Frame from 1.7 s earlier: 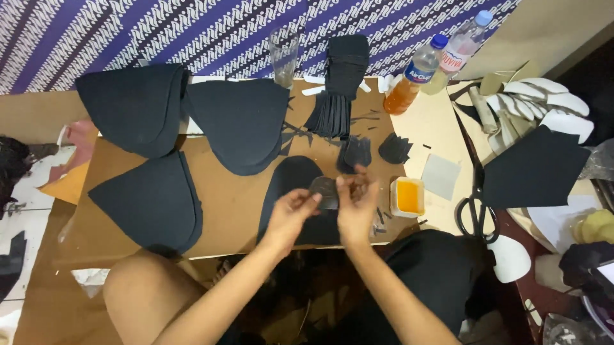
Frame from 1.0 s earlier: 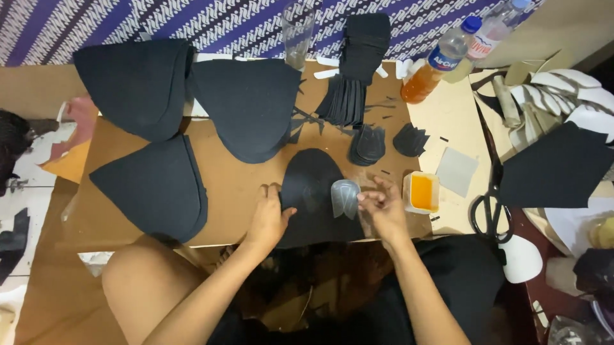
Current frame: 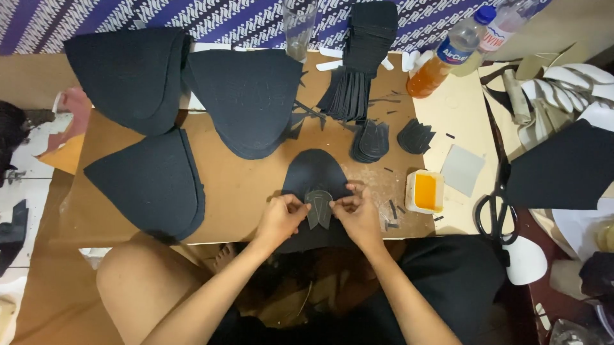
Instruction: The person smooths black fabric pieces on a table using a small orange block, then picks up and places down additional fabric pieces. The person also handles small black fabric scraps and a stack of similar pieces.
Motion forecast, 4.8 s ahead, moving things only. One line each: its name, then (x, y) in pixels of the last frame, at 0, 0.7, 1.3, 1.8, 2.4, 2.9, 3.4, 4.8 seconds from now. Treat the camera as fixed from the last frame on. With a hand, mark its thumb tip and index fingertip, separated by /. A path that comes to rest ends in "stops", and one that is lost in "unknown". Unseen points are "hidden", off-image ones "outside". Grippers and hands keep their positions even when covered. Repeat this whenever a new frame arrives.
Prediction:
large black rounded fabric panel: (315, 196) (315, 196) (315, 196) (317, 197) (315, 184) (249, 117) (253, 122) (253, 122)
small black tulip-shaped fabric piece: (319, 208) (321, 203) (276, 201) (296, 200) (290, 169) (220, 116) (332, 212) (327, 206)
left hand: (306, 208)/(303, 212) (308, 204)/(302, 206) (276, 200)/(276, 201) (294, 203)/(287, 201) (285, 177)/(281, 173) (217, 121)/(209, 120) (329, 215)/(324, 204) (331, 225)/(318, 195)
right hand: (332, 203)/(346, 189) (336, 198)/(352, 180) (399, 202)/(425, 182) (357, 222)/(373, 195) (360, 213)/(371, 188) (383, 213)/(402, 193) (415, 218)/(428, 204) (429, 219)/(431, 226)

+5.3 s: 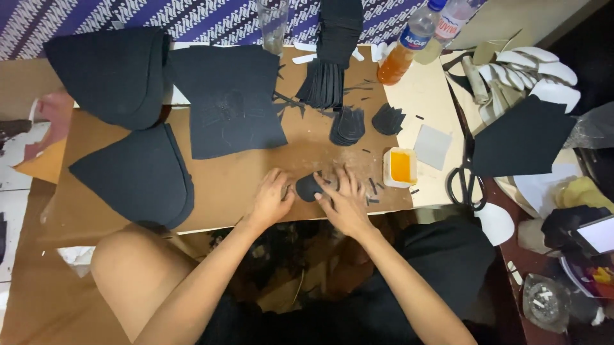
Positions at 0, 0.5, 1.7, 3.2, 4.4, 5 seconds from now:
left hand: (295, 186)/(292, 182) (301, 192)/(300, 184) (299, 190)/(297, 184) (282, 183)/(289, 181) stops
right hand: (317, 196)/(314, 176) (315, 196)/(320, 175) (312, 200)/(311, 176) (318, 190)/(319, 175) (315, 211)/(313, 196) (394, 169)/(398, 174)

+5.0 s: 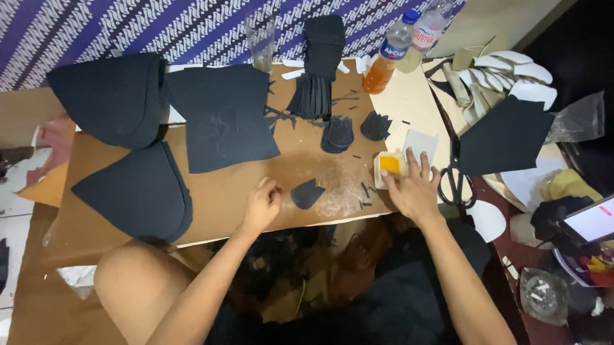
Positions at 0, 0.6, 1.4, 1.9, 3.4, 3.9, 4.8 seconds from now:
right hand: (382, 173)/(387, 179) (358, 195)/(364, 195) (324, 200)/(328, 194) (318, 214)/(313, 194) (299, 219)/(299, 193) (300, 218)/(295, 197) (313, 209)/(305, 185)

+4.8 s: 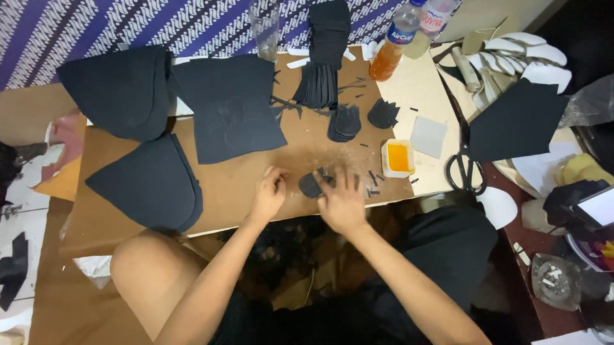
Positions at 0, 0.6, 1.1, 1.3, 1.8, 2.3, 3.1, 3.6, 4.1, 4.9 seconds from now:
small black tulip-shaped fabric piece: (313, 184) (315, 183) (315, 182) (314, 183) (315, 182) (315, 182) (315, 183) (314, 182) (315, 183) (324, 171)
left hand: (281, 180)/(290, 173) (283, 180)/(292, 172) (284, 180)/(292, 174) (285, 179)/(292, 175) (285, 179)/(293, 170) (286, 182)/(295, 175) (284, 181)/(294, 174) (293, 179)/(293, 186) (300, 173)/(297, 186) (313, 169)/(314, 167)
right hand: (322, 197)/(313, 173) (322, 217)/(317, 196) (327, 211)/(325, 197) (322, 219)/(319, 196) (323, 216)/(324, 206) (333, 195)/(334, 180) (309, 212)/(303, 194) (344, 191)/(358, 166) (341, 195)/(353, 172) (354, 187)/(362, 174)

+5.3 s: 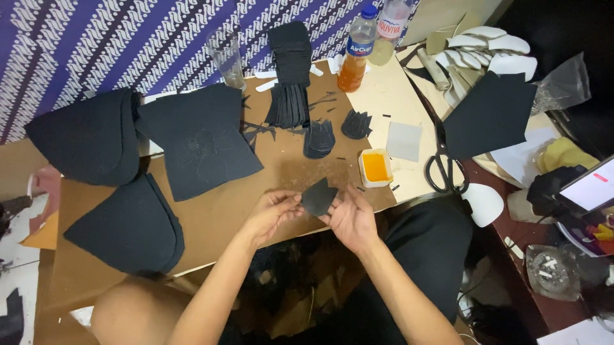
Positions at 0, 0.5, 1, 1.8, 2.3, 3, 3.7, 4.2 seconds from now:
small black tulip-shaped fabric piece: (319, 197) (370, 135) (371, 94) (365, 103) stops
stack of small black tulip-shaped pieces: (356, 125) (356, 125) (356, 125) (353, 126) (349, 122) (361, 104) (350, 107) (270, 150)
left hand: (301, 198)/(304, 198) (267, 196)/(272, 187) (270, 195)/(277, 193) (270, 197)/(276, 191) (271, 198)/(276, 192) (270, 199)/(275, 192) (270, 198)/(276, 191) (266, 198)/(270, 191)
right hand: (349, 185)/(334, 186) (399, 129)/(388, 128) (389, 76)/(391, 94) (345, 128)/(381, 98) (345, 123)/(380, 87) (356, 104)/(384, 84) (346, 119)/(372, 75) (264, 156)/(289, 121)

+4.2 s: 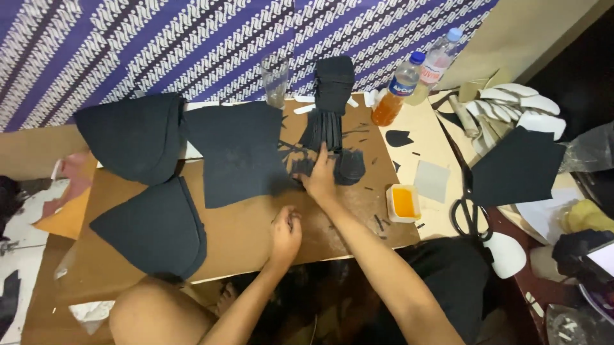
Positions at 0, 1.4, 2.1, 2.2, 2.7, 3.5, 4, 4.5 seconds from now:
left hand: (292, 216)/(296, 210) (309, 218)/(305, 217) (307, 220)/(297, 215) (306, 219)/(293, 218) (311, 228)/(312, 225) (312, 227)/(314, 222) (301, 219)/(304, 216) (298, 219)/(303, 216)
right hand: (296, 174)/(325, 144) (396, 207)/(408, 202) (415, 212)/(418, 214) (407, 217)/(415, 221) (337, 227)/(340, 221) (330, 224)/(332, 214) (329, 232)/(319, 216) (320, 229)/(312, 210)

